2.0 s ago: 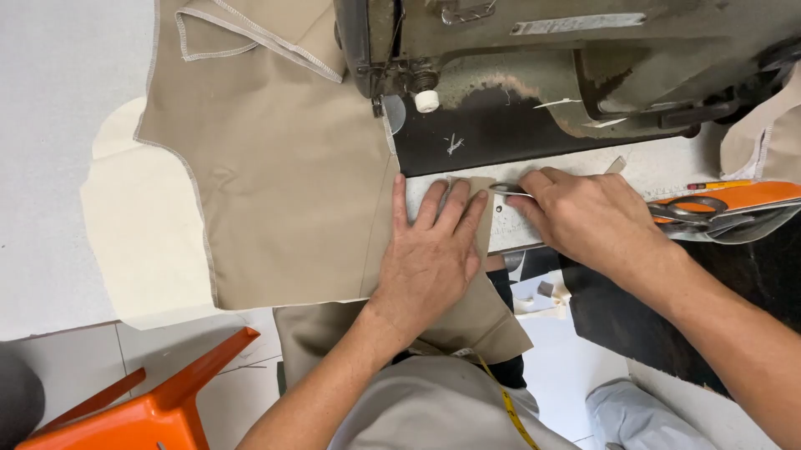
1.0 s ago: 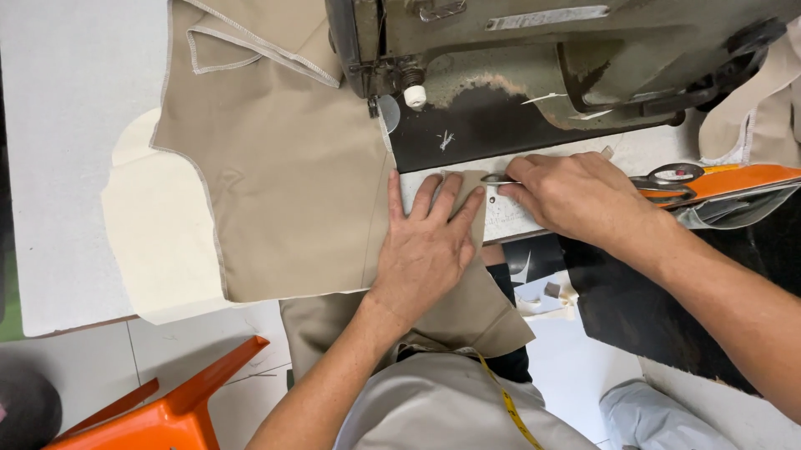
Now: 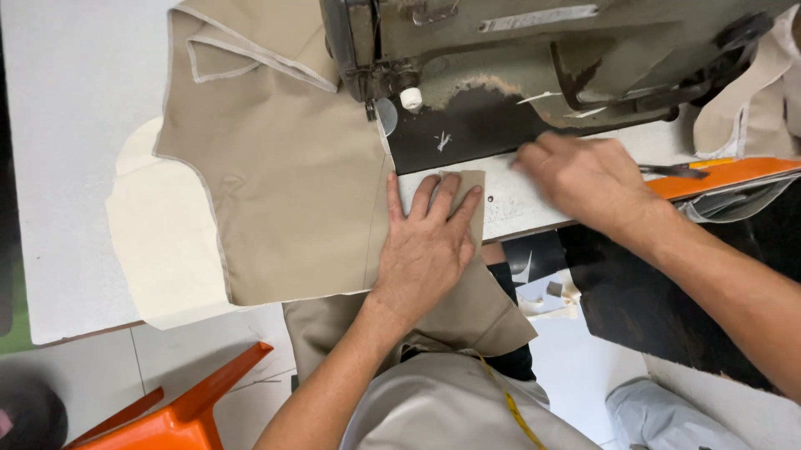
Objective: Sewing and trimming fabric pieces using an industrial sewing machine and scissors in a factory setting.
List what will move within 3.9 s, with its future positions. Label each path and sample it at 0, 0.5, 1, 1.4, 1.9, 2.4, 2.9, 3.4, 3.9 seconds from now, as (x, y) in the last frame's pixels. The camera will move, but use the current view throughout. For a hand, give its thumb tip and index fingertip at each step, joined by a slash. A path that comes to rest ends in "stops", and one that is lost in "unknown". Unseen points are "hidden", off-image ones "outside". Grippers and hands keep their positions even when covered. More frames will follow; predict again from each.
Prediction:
large beige fabric panel with cream lining: (290, 175) (290, 175) (240, 166) (201, 156) (205, 157) (208, 158) (209, 160) (211, 159) (224, 155)
narrow beige fabric strip with stitched edge: (466, 200) (460, 220) (445, 222) (324, 221) (329, 216) stops
large metal tailor scissors: (626, 169) (595, 144) stops
left hand: (463, 234)/(476, 194) (420, 201)/(425, 163) (292, 162)/(248, 116) (295, 143)/(289, 161) (311, 138)/(307, 141) (307, 150)/(304, 154) (315, 147)/(314, 150) (322, 145)/(322, 120) (319, 153)/(337, 139)
right hand: (523, 167)/(526, 162) (473, 206)/(485, 187) (456, 219)/(458, 192) (337, 248)/(325, 211) (346, 271)/(338, 250) (353, 281)/(340, 275) (374, 275)/(361, 260) (323, 219)/(330, 175) (328, 219)/(331, 174)

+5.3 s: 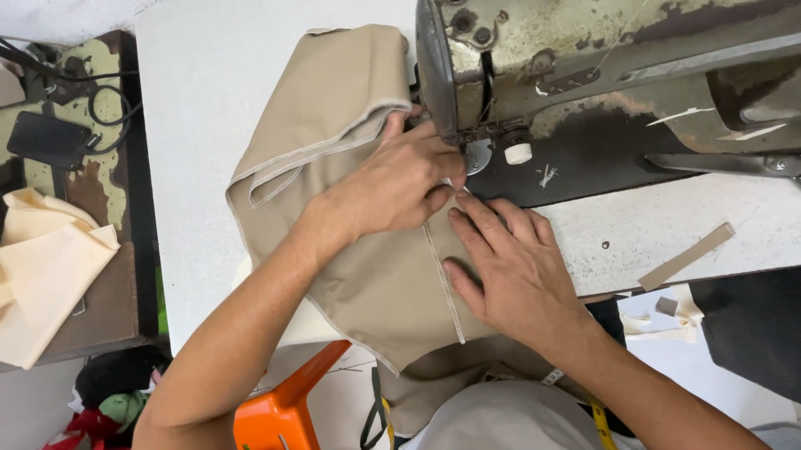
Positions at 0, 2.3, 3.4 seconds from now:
large beige fabric panel with cream lining: (350, 200) (356, 195) (374, 235)
narrow beige fabric strip with stitched edge: (456, 260) (479, 241) (469, 234)
left hand: (446, 192)/(449, 189) (466, 200)/(447, 150) (500, 311)/(500, 293)
right hand: (449, 267)/(454, 214) outside (535, 292)/(517, 281)

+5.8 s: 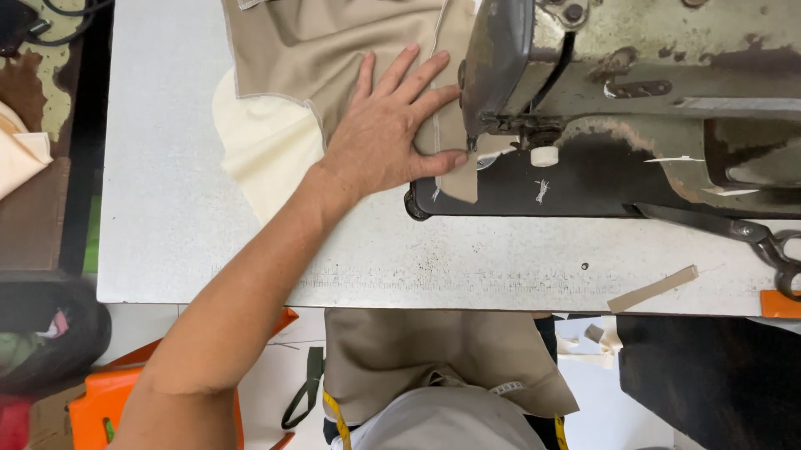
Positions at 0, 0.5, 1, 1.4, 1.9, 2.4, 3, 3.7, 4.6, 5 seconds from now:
large beige fabric panel with cream lining: (344, 56) (351, 30) (323, 6) (246, 29) (200, 103) (204, 160) (203, 168) stops
narrow beige fabric strip with stitched edge: (456, 125) (460, 87) (401, 74) (352, 63) (331, 122) (329, 166) (338, 183) (349, 183) (340, 183) (339, 183)
large metal tailor scissors: (745, 230) (745, 230) (745, 230) (740, 248) (676, 353) (442, 308) (424, 282) (410, 259) (398, 237) (384, 217)
left hand: (469, 161)/(462, 89) (474, 134)/(468, 64) (432, 119)/(416, 59) (375, 99)/(344, 34) (351, 161)/(315, 95) (361, 211)/(323, 143) (371, 234)/(331, 165) (355, 197)/(321, 129) (355, 198)/(312, 118) (356, 199)/(304, 114)

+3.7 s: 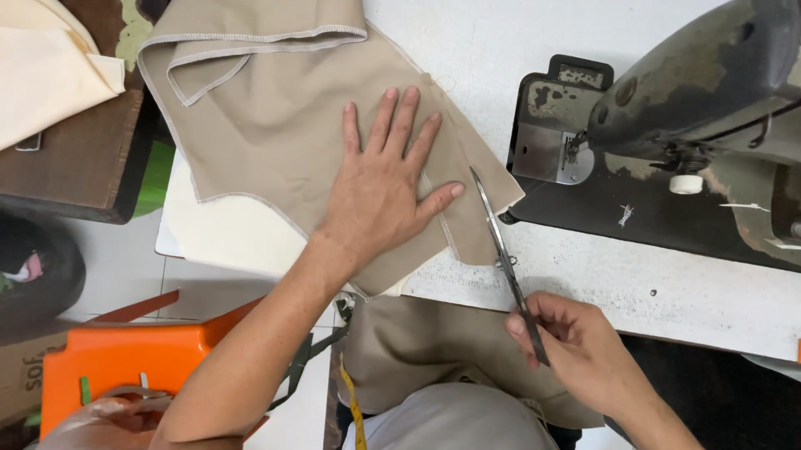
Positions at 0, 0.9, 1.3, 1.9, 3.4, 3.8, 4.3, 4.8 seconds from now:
large beige fabric panel with cream lining: (307, 131) (304, 130) (302, 131) (305, 133) (380, 96) (385, 102) (386, 98) (395, 140)
narrow beige fabric strip with stitched edge: (457, 175) (449, 173) (448, 173) (449, 173) (449, 191) (449, 206) (452, 205) (473, 240)
large metal tailor scissors: (506, 260) (502, 238) (495, 217) (477, 173) (704, 434) (725, 220) (734, 207) (734, 207)
left hand: (463, 190)/(436, 115) (463, 191)/(433, 103) (464, 192)/(425, 97) (462, 193)/(424, 96) (455, 88)/(456, 31) (416, 151)/(419, 119) (421, 155)/(422, 119) (455, 255)/(453, 169)
right hand: (508, 320)/(534, 348) (503, 295)/(528, 326) (489, 269)/(516, 299) (467, 219)/(493, 253) outside (693, 292)/(700, 269) (561, 181)/(584, 167) (520, 295)/(506, 282)

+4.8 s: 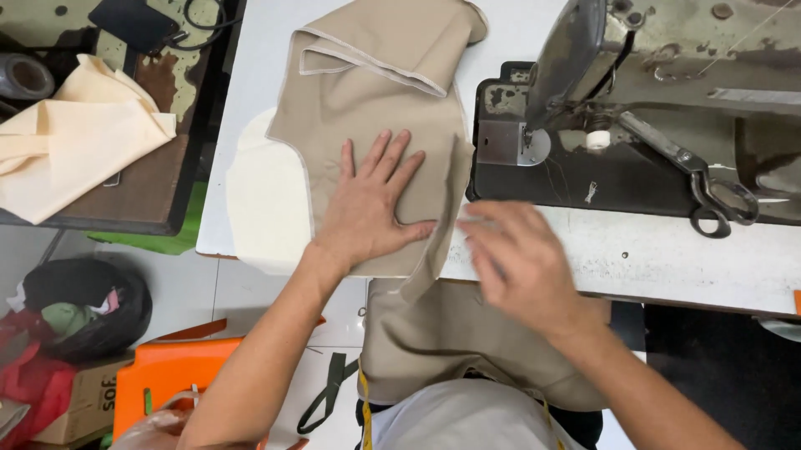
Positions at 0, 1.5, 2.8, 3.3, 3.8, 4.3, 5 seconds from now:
large beige fabric panel with cream lining: (369, 138) (391, 171) (424, 146) (420, 128) (426, 130) (432, 130) (426, 136)
narrow beige fabric strip with stitched edge: (447, 215) (494, 267) (530, 232) (537, 217) (540, 219) (543, 210) (540, 205)
left hand: (432, 230)/(422, 157) (504, 177)/(480, 179) (514, 234)/(520, 182) (524, 214)/(530, 158) (529, 213)/(532, 157) stops
right hand: (471, 243)/(455, 231) (472, 269)/(478, 227) (505, 215)/(521, 175) (529, 190)/(533, 149) (529, 192)/(534, 151) outside/(794, 199) (789, 211)/(798, 197)

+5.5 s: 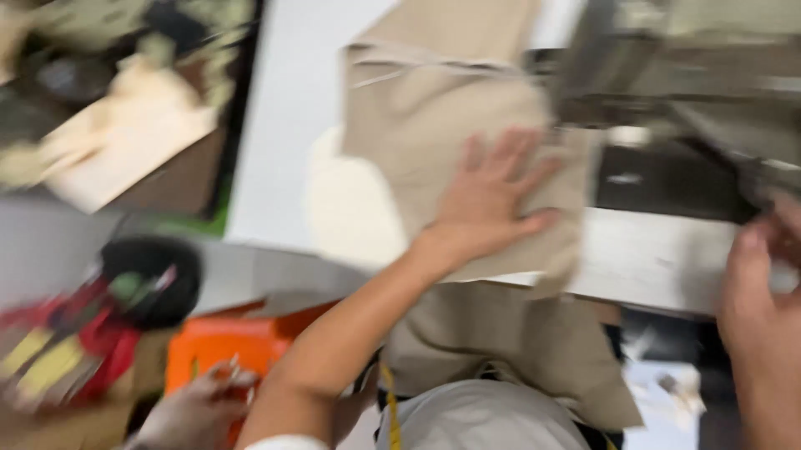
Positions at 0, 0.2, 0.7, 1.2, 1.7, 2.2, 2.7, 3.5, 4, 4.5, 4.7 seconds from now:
large beige fabric panel with cream lining: (444, 138) (460, 137) (460, 151) (456, 124) (460, 100) (463, 91) (462, 66) (469, 47) (461, 17) (429, 38) (328, 103)
narrow beige fabric strip with stitched edge: (569, 206) (575, 197) (566, 210) (573, 207) (574, 181) (577, 168) (577, 150) (580, 132) (578, 123) (488, 104) (454, 97)
left hand: (555, 219)/(562, 160) (568, 218)/(567, 154) (546, 279)/(561, 238) (542, 252)/(540, 180) (545, 226)/(543, 154) (517, 228)/(548, 209) (523, 208)/(549, 182) (532, 153)/(552, 128) (567, 106)/(576, 74) (536, 93)/(541, 46) (464, 115)/(432, 74)
right hand: (757, 235)/(779, 206) (558, 257)/(586, 208) (573, 221)/(572, 207) (554, 290)/(546, 267) (544, 265)/(550, 239) (541, 275)/(554, 237) (540, 248)/(556, 210) (547, 197)/(568, 156) unknown

